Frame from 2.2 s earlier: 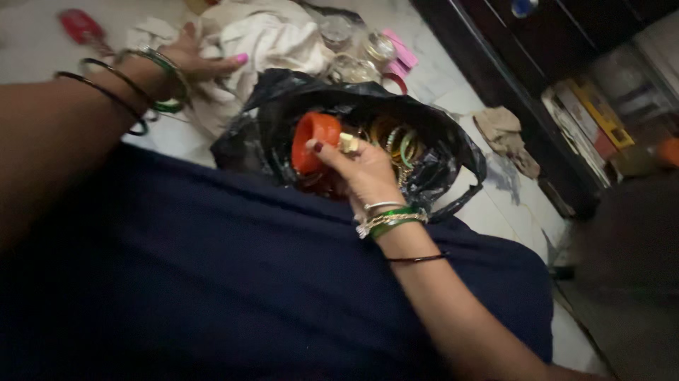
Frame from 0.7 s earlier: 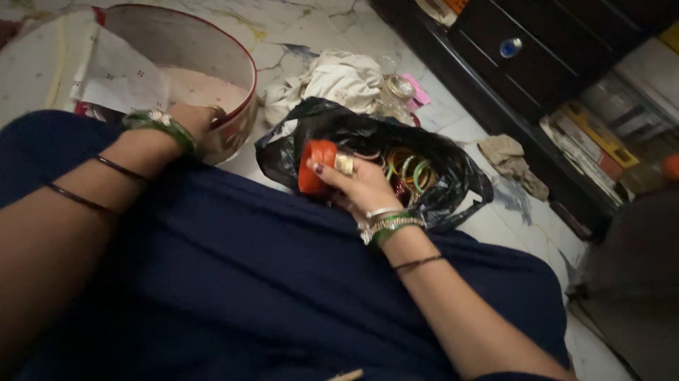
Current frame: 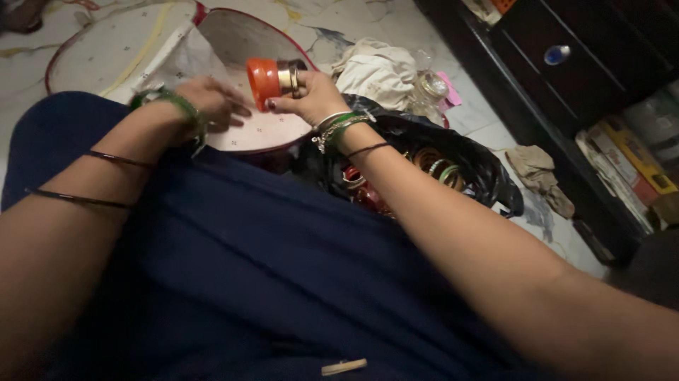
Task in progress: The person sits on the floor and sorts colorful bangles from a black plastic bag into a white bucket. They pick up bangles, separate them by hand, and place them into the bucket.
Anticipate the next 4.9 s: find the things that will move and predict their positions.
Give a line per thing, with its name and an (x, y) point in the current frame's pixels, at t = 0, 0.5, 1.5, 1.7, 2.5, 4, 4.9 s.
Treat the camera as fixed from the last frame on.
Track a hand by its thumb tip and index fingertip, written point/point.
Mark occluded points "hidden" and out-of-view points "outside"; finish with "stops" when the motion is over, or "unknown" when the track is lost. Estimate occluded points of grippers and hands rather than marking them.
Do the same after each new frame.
white bucket with red trim and lid: (244, 90) (238, 74) stops
orange and gold bangle stack: (269, 83) (243, 111) (254, 136) (249, 118) stops
maroon bangle set: (387, 151) (387, 151) (387, 151) (387, 151) (383, 136) (359, 106) (225, 92)
left hand: (237, 116)/(256, 109) (250, 115)/(251, 119) (241, 152)/(231, 135) (240, 101)/(243, 100) (360, 148)/(350, 141) (359, 121)/(366, 102) (233, 112)/(215, 95)
right hand: (272, 104)/(272, 90) (261, 128)/(259, 123) (276, 111)/(265, 106) (376, 126)/(371, 118) (392, 145)/(395, 139) (361, 140)/(360, 117) (424, 126)/(420, 115)

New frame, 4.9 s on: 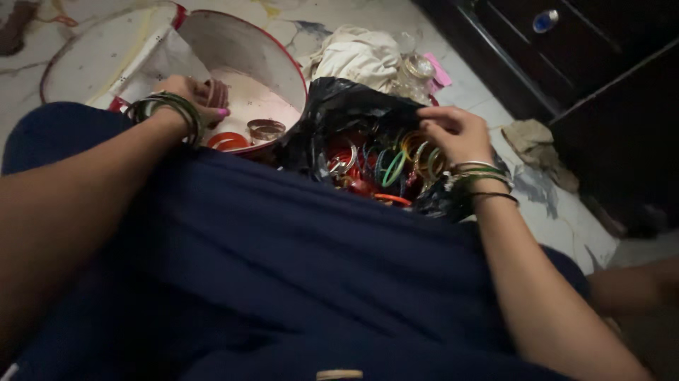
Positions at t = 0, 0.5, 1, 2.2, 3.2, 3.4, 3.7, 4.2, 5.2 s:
black plastic bag: (377, 153) (377, 153) (377, 153) (377, 153) (377, 153) (377, 153) (377, 153) (403, 174) (341, 117)
maroon bangle set: (216, 95) (184, 99) hidden (190, 114) stops
gold bangle set: hidden hidden hidden (378, 194) (389, 175) (380, 171) (362, 172) (308, 174) (261, 128)
left hand: (226, 116)/(207, 98) (187, 122)/(171, 101) (186, 138)/(177, 123) (344, 184)/(332, 178) (342, 150)/(339, 155) (350, 157)/(347, 164) (353, 150)/(356, 169) (282, 119)/(295, 148) (252, 106)/(246, 94)
right hand: (426, 125)/(422, 113) (388, 115)/(381, 103) (417, 162)/(409, 153) (396, 212)/(396, 200) (412, 182)/(408, 183) (404, 174)/(398, 172) (376, 190)/(372, 179) (458, 201)/(484, 196) (417, 149)/(417, 143)

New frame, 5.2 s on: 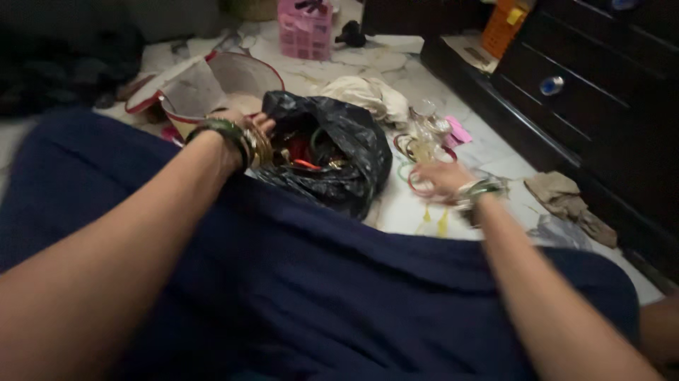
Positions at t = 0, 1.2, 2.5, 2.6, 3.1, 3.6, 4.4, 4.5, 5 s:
black plastic bag: (318, 153) (318, 153) (318, 153) (318, 153) (321, 149) (341, 145) (348, 154) (359, 154) (345, 145)
gold bangle set: (257, 146) (245, 124) (272, 172) (277, 176) hidden hidden (277, 188) (274, 180) (269, 173)
left hand: (249, 123)/(246, 112) (257, 117)/(245, 99) (253, 157)/(247, 151) (265, 157)/(258, 148) (298, 222)/(294, 215) (315, 209)/(314, 202) (295, 189)/(275, 164) (288, 185)/(275, 162) (283, 165)/(264, 142)
right hand: (417, 178)/(419, 172) (514, 90)/(509, 83) (301, 254)/(299, 247) (305, 254)/(304, 246) (336, 228)/(338, 225) (338, 221)/(338, 217) (393, 162)/(391, 151) (418, 158)/(413, 144) (368, 137)/(353, 124)

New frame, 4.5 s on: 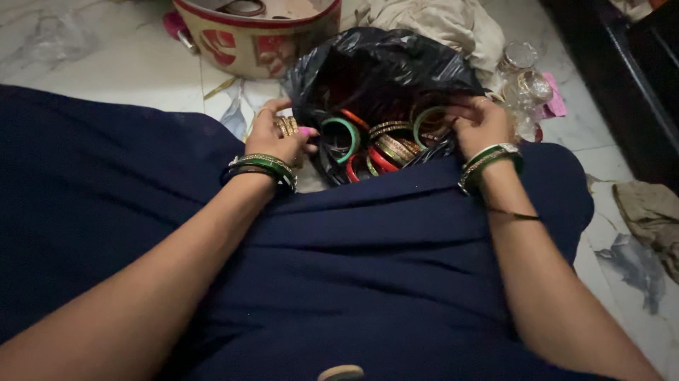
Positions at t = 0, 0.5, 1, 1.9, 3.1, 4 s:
black plastic bag: (382, 106) (372, 92) (371, 98) (338, 86) (341, 93) (349, 108)
gold bangle set: (287, 127) (280, 118) (291, 140) hidden (254, 130) hidden
red and white bangle set: (386, 155) (386, 155) (386, 155) (386, 155) (386, 155) (381, 173)
left hand: (303, 134)/(288, 106) (299, 110)/(278, 81) (295, 156)/(303, 136) (272, 122)/(262, 88) (277, 145)/(285, 123) (290, 157)/(277, 137)
right hand: (451, 115)/(447, 98) (402, 84)/(386, 66) (363, 123)/(356, 115) (301, 36)/(294, 43) (375, 78)/(359, 77) (396, 192)/(403, 165)

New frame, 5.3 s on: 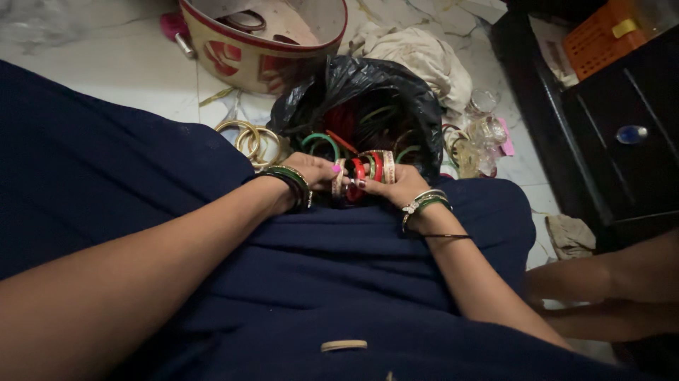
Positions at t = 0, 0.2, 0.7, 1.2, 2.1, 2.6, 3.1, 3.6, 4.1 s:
red and white bangle set: (366, 173) (364, 174) (361, 179) (373, 171) (358, 177) (366, 172) (358, 172) (347, 178) (337, 164)
left hand: (338, 168)/(344, 173) (340, 160)/(344, 166) (300, 128)/(307, 129) (305, 123)/(313, 131) (327, 197)/(297, 170) (334, 173)/(311, 172) (332, 171)/(328, 160) (324, 159)/(321, 152) (329, 137)/(339, 152)
right hand: (364, 185)/(363, 176) (362, 190)/(360, 181) (356, 198)/(365, 186) (370, 190)/(367, 182) (356, 196)/(361, 181) (361, 189)/(366, 180) (352, 193)/(364, 183) (345, 197)/(358, 189) (344, 177)/(343, 170)

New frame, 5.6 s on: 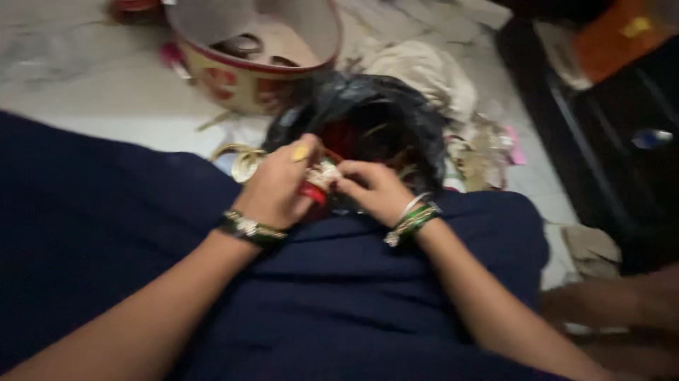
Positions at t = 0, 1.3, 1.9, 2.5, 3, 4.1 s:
red and white bangle set: (319, 181) (327, 176) (329, 168) (333, 170) (294, 165) (285, 19)
left hand: (322, 181)/(322, 155) (308, 170)/(331, 140) (311, 164)/(330, 135) (316, 160)/(336, 134) (298, 153)/(304, 127) (219, 99)/(220, 88)
right hand: (339, 181)/(334, 180) (626, 103)/(632, 89) outside outside (322, 158)/(312, 153) (303, 34)/(303, 18)

